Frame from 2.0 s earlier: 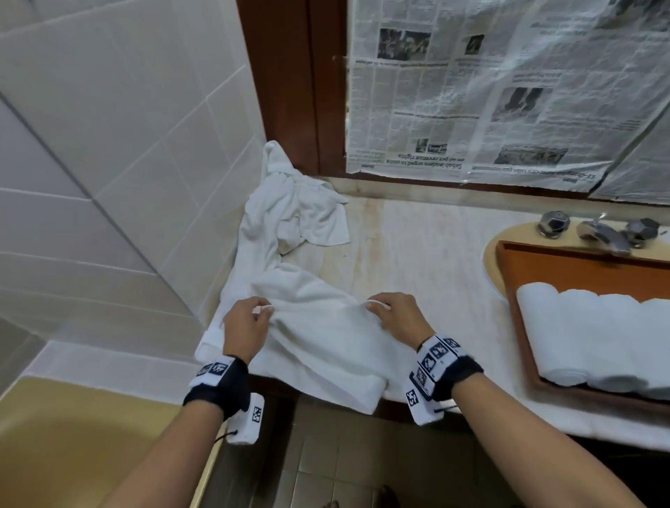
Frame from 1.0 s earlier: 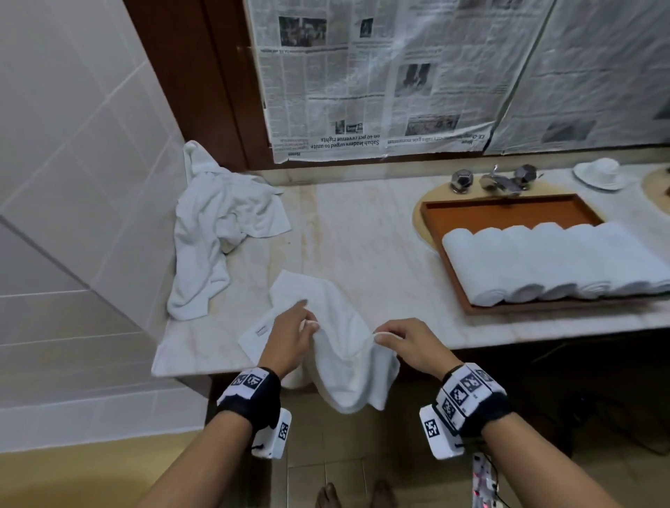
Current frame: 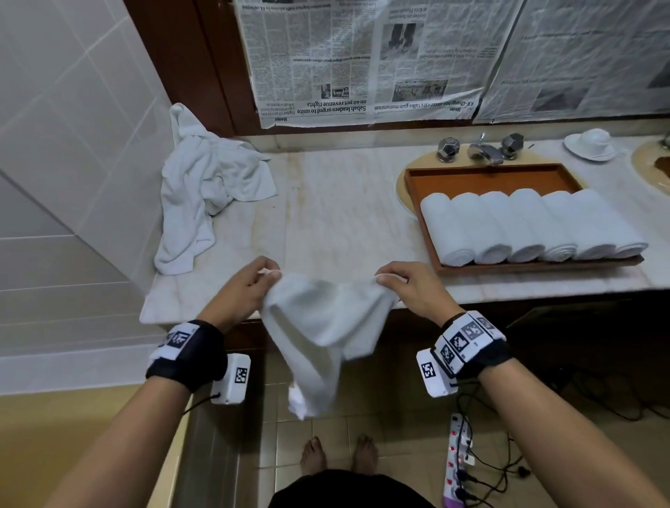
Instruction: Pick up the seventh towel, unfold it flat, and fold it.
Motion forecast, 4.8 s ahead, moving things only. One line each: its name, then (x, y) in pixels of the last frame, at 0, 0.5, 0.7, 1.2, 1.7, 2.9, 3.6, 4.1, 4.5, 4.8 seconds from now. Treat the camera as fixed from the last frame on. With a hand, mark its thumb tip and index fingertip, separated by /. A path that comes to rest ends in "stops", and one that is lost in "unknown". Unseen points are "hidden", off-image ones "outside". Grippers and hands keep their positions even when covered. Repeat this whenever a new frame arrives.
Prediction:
white hand towel: (322, 330) (322, 300) (323, 292) (324, 270) (319, 251) (318, 227) (319, 223) (313, 209) (324, 224) (325, 239)
left hand: (280, 271)/(279, 279) (242, 235)/(241, 238) (234, 220)/(238, 220) (224, 163)/(223, 165) (215, 123)/(216, 128) (246, 124)/(246, 127) (256, 130)/(257, 133) (236, 97)/(237, 100) (229, 115)/(230, 120) (227, 138)/(226, 142)
right hand: (380, 277)/(376, 281) (403, 239)/(400, 241) (410, 228)/(405, 227) (414, 161)/(419, 169) (418, 120)/(418, 124) (384, 123)/(384, 126) (378, 127)/(376, 128) (399, 99)/(399, 105) (415, 113)/(415, 118) (418, 141)/(417, 146)

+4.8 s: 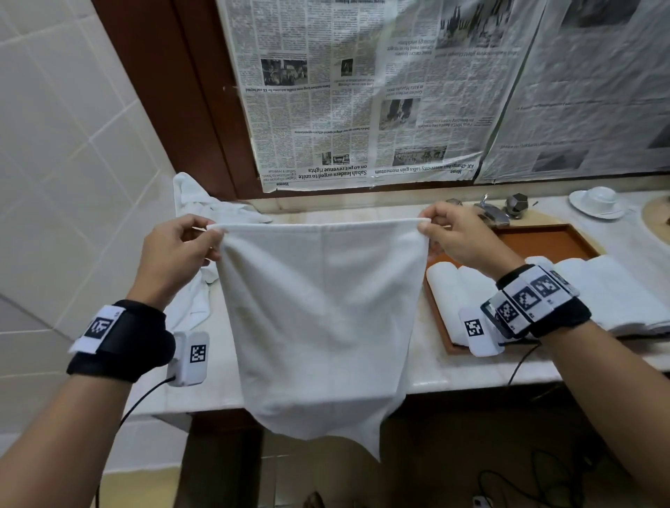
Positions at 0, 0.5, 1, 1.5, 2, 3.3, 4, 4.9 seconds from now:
white hand towel: (322, 333) (314, 330) (318, 306) (323, 291) (326, 289) (325, 306) (327, 307) (331, 306)
left hand: (220, 228)/(219, 232) (220, 229)/(220, 232) (245, 197)/(244, 202) (261, 203)/(261, 206) (275, 214)/(275, 216) (292, 321)/(282, 309) (316, 343)/(308, 325) (327, 356)/(318, 333)
right hand: (421, 225)/(420, 229) (413, 222)/(412, 225) (393, 194)/(394, 198) (378, 198)/(378, 199) (375, 208)/(373, 209) (396, 328)/(396, 314) (388, 353)/(391, 339) (407, 378)/(399, 360)

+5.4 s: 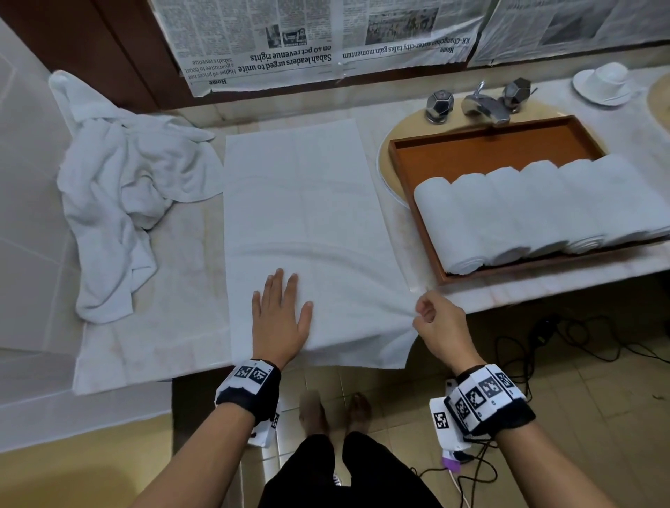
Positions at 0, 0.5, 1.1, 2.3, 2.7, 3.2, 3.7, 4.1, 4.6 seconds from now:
white hand towel: (311, 249) (309, 245) (309, 244) (310, 236) (309, 222) (308, 207) stops
left hand: (307, 303)/(294, 278) (304, 307)/(288, 281) (303, 269)/(297, 246) (288, 209)/(281, 195) (263, 184)/(252, 170) (271, 154)/(265, 141) (327, 138)/(321, 134) (360, 139)/(346, 137) (345, 137)/(354, 133)
right hand: (422, 320)/(419, 314) (343, 292)/(346, 264) (312, 278)/(309, 253) (306, 204)/(306, 190) (326, 167)/(330, 148) (314, 147)/(317, 131) (361, 179)/(370, 165) (375, 223)/(380, 216) (376, 201)/(377, 199)

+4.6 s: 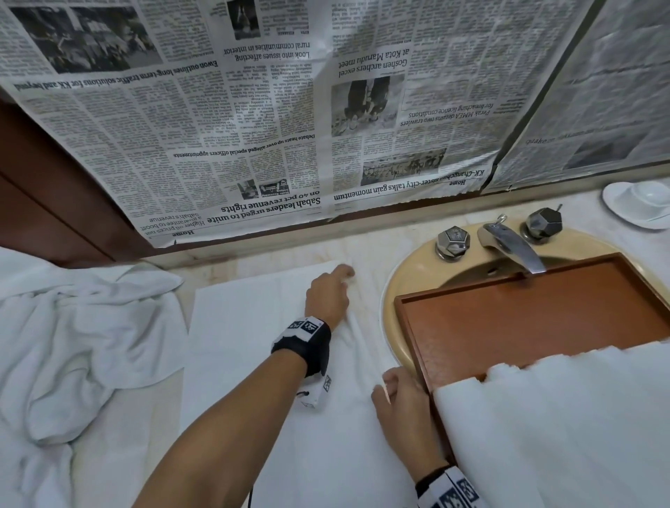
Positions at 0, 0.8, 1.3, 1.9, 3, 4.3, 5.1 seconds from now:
white hand towel: (293, 403) (269, 427) (254, 413) (251, 435) (250, 478) (271, 470) (266, 470)
left hand: (340, 286)/(351, 279) (270, 282)/(267, 277) (204, 314)/(207, 307) (211, 353)/(200, 354) (206, 430)/(194, 426) (229, 423)/(229, 410) (221, 433)/(222, 420)
right hand: (381, 387)/(383, 388) (302, 380)/(306, 383) (214, 411)/(216, 411) (223, 424)/(235, 424) outside (306, 504)/(316, 501) outside

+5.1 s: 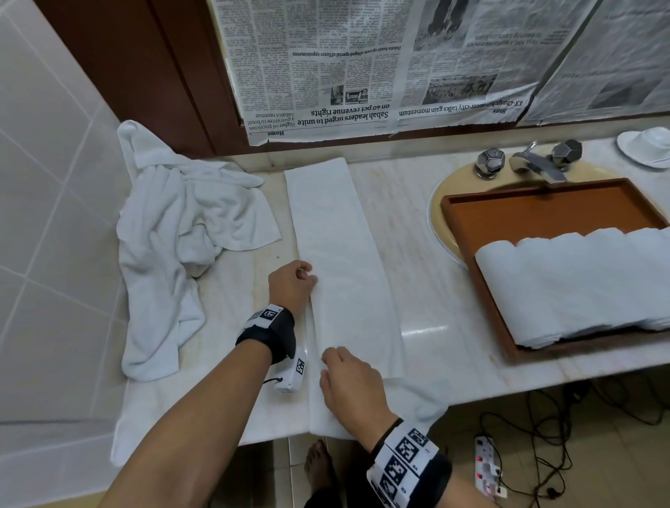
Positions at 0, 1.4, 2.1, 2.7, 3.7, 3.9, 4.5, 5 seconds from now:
white hand towel: (349, 299) (343, 310) (339, 270) (336, 263) (356, 272) (359, 275) (361, 288) (365, 288)
left hand: (310, 278)/(310, 271) (334, 287)/(329, 269) (332, 235)/(325, 222) (320, 215)/(317, 202) (343, 222)/(325, 203) (341, 218)/(326, 199) (336, 268)/(328, 246) (342, 302)/(339, 282)
right hand: (328, 365)/(326, 358) (340, 309)/(340, 286) (339, 241)/(334, 224) (334, 212)/(333, 196) (364, 221)/(362, 205) (363, 216)/(363, 199) (376, 269)/(375, 249) (409, 320)/(414, 308)

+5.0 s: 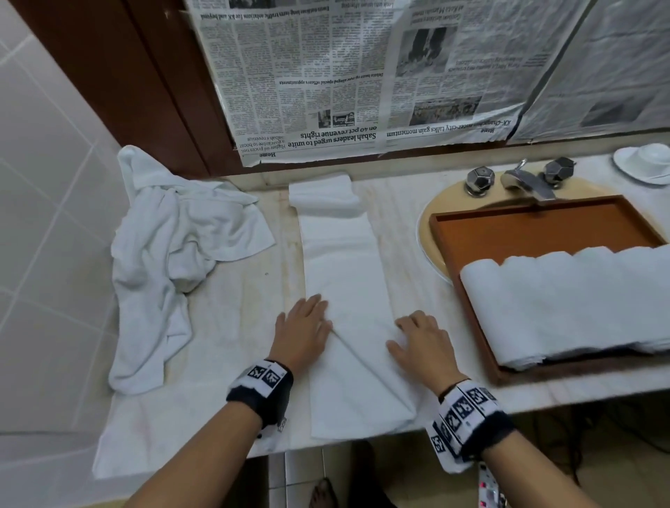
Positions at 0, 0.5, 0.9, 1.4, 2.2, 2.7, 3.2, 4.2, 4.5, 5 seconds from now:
white hand towel: (349, 306) (341, 312) (341, 309) (343, 316) (349, 325) (350, 329) (345, 318) (348, 294) (350, 295) (353, 302)
left hand: (326, 319)/(324, 299) (308, 327)/(318, 310) (323, 345)/(317, 320) (332, 406)/(322, 358) (333, 399)/(320, 355) (331, 414)/(321, 365) (343, 401)/(344, 370) (340, 359)/(336, 332) (356, 417)/(350, 401) (354, 415)/(347, 406)
right hand: (392, 340)/(399, 326) (336, 391)/(347, 385) (328, 439)/(326, 406) (391, 415)/(385, 409) (407, 446)/(413, 437) (411, 456)/(411, 446) (356, 397)/(356, 366) (370, 345)/(374, 317) (388, 422)/(383, 396) (385, 401)/(390, 396)

